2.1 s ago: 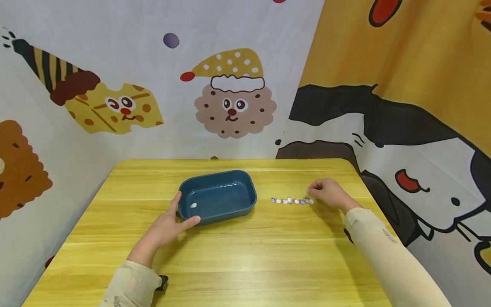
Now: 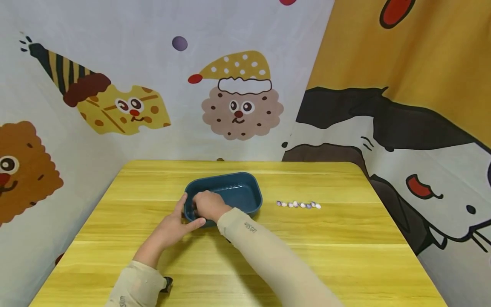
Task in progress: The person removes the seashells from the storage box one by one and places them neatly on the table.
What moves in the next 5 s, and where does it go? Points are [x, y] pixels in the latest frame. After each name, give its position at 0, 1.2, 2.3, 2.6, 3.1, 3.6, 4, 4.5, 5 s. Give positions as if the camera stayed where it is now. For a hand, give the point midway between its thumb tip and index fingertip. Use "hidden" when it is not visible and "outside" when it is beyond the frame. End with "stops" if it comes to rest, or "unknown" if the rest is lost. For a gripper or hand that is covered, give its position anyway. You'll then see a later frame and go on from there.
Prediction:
small purple and white seashell: hidden hidden [212, 202] [239, 203] [283, 204] [327, 205] stops
right hand: [194, 212] [196, 212] [210, 202] [217, 200] [303, 189] [329, 206] [326, 207] [327, 204] [329, 204]

